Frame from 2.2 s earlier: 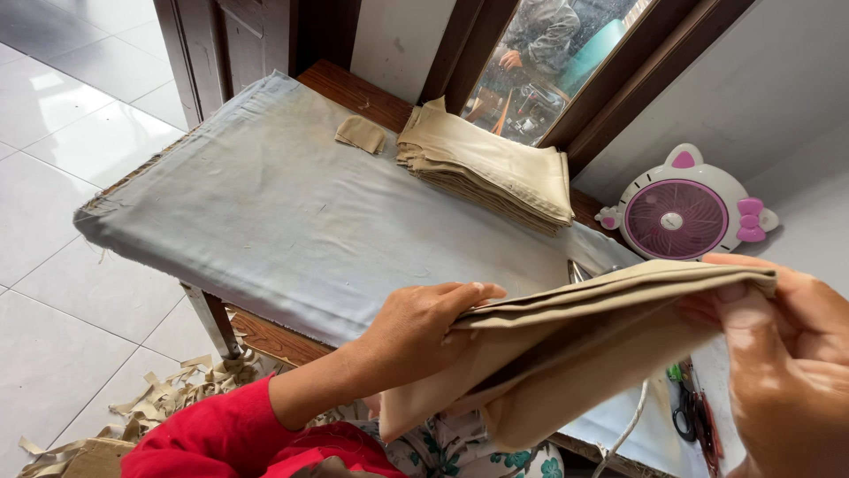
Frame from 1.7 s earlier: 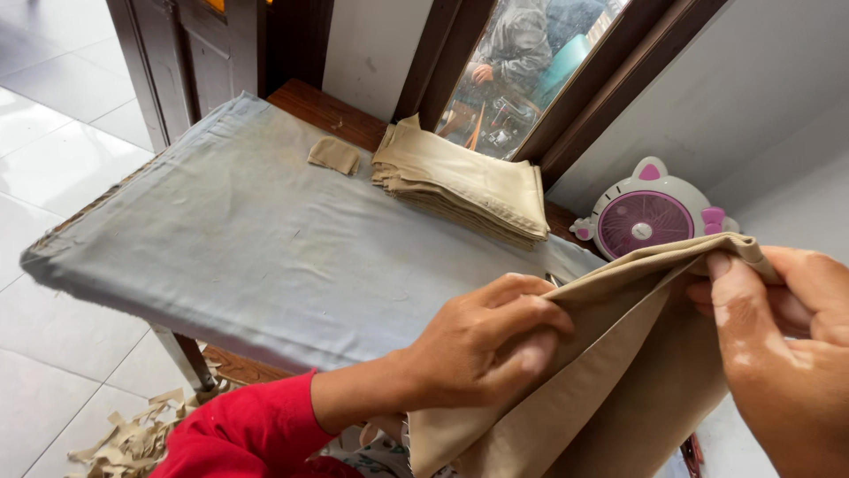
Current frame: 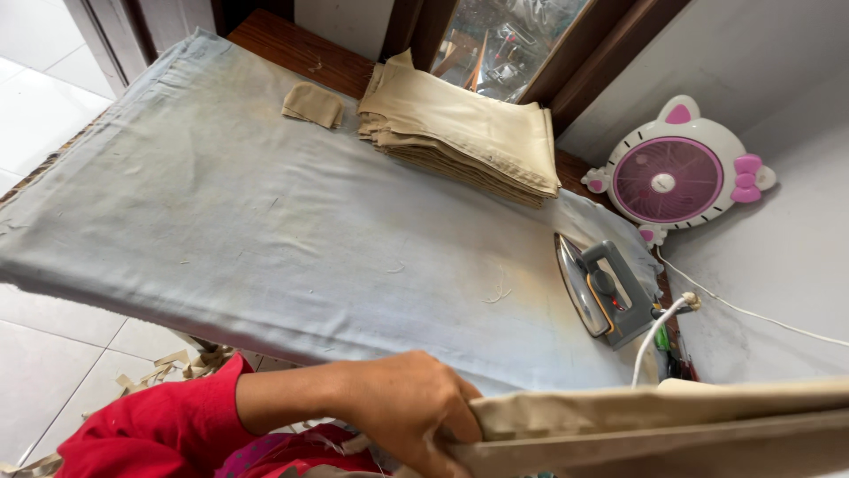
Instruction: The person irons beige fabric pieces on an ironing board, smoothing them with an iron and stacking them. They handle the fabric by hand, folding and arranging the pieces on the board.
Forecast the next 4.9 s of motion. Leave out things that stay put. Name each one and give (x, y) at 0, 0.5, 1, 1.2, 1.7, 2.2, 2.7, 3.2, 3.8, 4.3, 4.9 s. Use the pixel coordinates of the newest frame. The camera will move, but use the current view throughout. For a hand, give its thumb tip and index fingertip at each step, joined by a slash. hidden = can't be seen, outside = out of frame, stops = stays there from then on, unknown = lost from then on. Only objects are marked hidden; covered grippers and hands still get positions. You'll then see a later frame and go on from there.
large folded beige fabric piece: (650, 436) (594, 406) (538, 332) (570, 155) (441, 244) (432, 274) (423, 274) (426, 282) (432, 276) (419, 268) (419, 268)
left hand: outside/(445, 459) (452, 433)/(432, 409) (420, 227)/(443, 223) (408, 44)/(456, 34) (365, 289)/(378, 287) (310, 346)/(336, 326) (389, 332)/(394, 314) (395, 291)/(371, 259) (377, 311)/(371, 270) (449, 343)/(458, 306) (373, 322)/(369, 284)

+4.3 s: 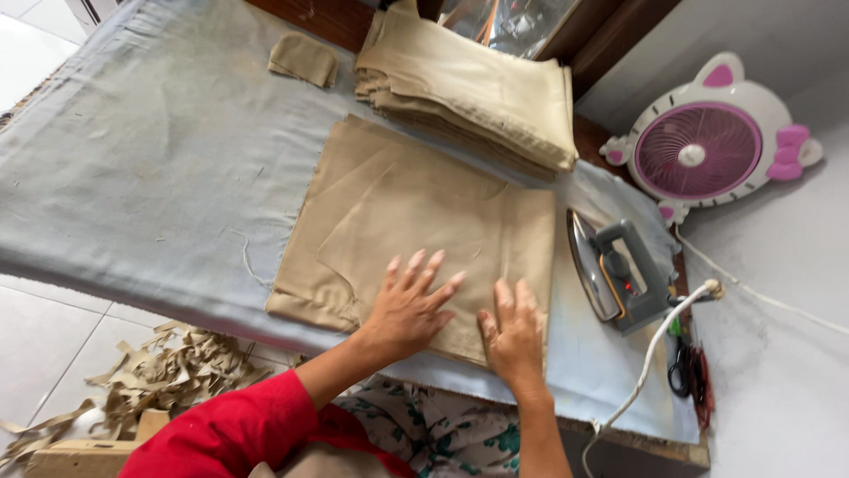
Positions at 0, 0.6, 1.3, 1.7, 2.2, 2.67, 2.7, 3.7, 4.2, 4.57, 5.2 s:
grey and chrome electric iron: (614, 271) (606, 267) (473, 346) (431, 320) (394, 330) (457, 353) (454, 356) (492, 370) (434, 350) (434, 343) (495, 364)
left hand: (447, 319)/(458, 281) (367, 296)/(363, 255) (324, 277)/(326, 243) (290, 272)/(302, 248) (260, 263)/(276, 245) (280, 270)/(291, 251) (295, 277)/(309, 260) (346, 326)/(349, 331) (363, 278)/(351, 286) (381, 249)/(383, 254) (388, 248)/(390, 207)
right hand: (501, 320)/(513, 290) (617, 241)/(636, 261) (466, 330)/(489, 326) (415, 292)/(457, 300) (370, 313)/(412, 312) (452, 331)/(482, 346) (454, 335)/(488, 349) (496, 355)/(524, 366) (439, 347)/(471, 353) (438, 335)/(471, 341) (505, 360)/(538, 369)

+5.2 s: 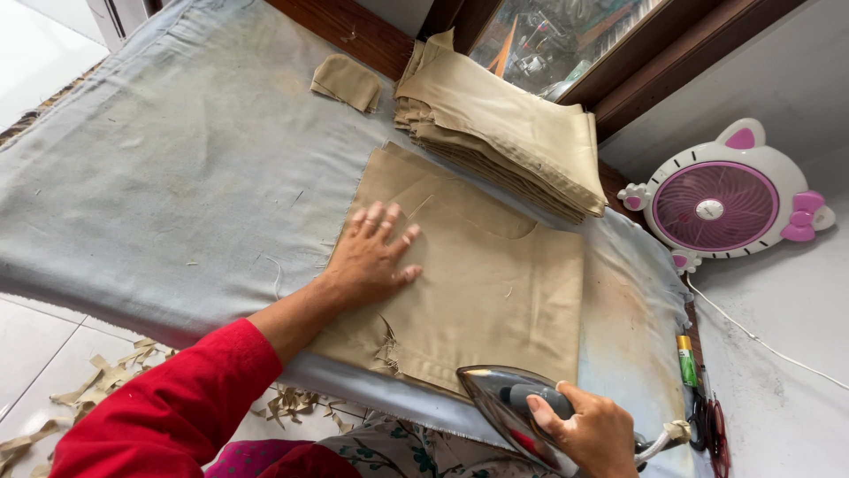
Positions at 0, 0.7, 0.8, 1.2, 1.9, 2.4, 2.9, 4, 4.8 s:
grey and chrome electric iron: (528, 414) (482, 382) (473, 393) (436, 378) (419, 370) (401, 358) (487, 411) (484, 300) (482, 242)
left hand: (423, 284)/(424, 241) (410, 228)/(394, 201) (407, 223)/(401, 178) (393, 202)/(413, 168) (402, 190)/(409, 180) (404, 188)/(413, 183) (406, 204)/(411, 195) (398, 200)/(409, 177) (396, 194)/(406, 165)
right hand: (535, 409)/(568, 420) (483, 380)/(511, 378) (475, 395)/(500, 384) (439, 370)/(472, 367) (409, 363)/(456, 366) (397, 347)/(442, 348) (500, 414)/(526, 407) (476, 280)/(510, 283) (477, 213)/(494, 221)

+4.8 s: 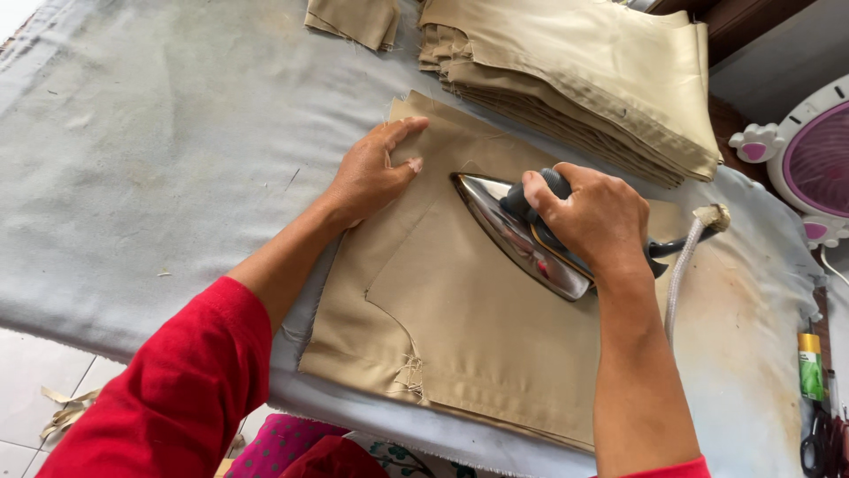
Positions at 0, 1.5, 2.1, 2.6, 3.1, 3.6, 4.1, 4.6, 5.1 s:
grey and chrome electric iron: (533, 228) (483, 334) (499, 425) (548, 448) (526, 443) (629, 465) (530, 434) (617, 458) (625, 398)
left hand: (416, 167)/(428, 127) (404, 124)/(421, 113) (432, 166)/(436, 134) (417, 204)/(420, 162) (402, 200)/(406, 164) (386, 190)/(390, 160) (381, 191)/(386, 161) (383, 193)/(392, 168) (381, 191)/(387, 160)
right hand: (527, 192)/(550, 197) (477, 293)/(522, 338) (476, 414)/(518, 414) (519, 442)/(542, 425) (495, 450)/(519, 423) (611, 447)/(626, 453) (500, 451)/(529, 430) (620, 439)/(629, 454) (618, 378)/(630, 382)

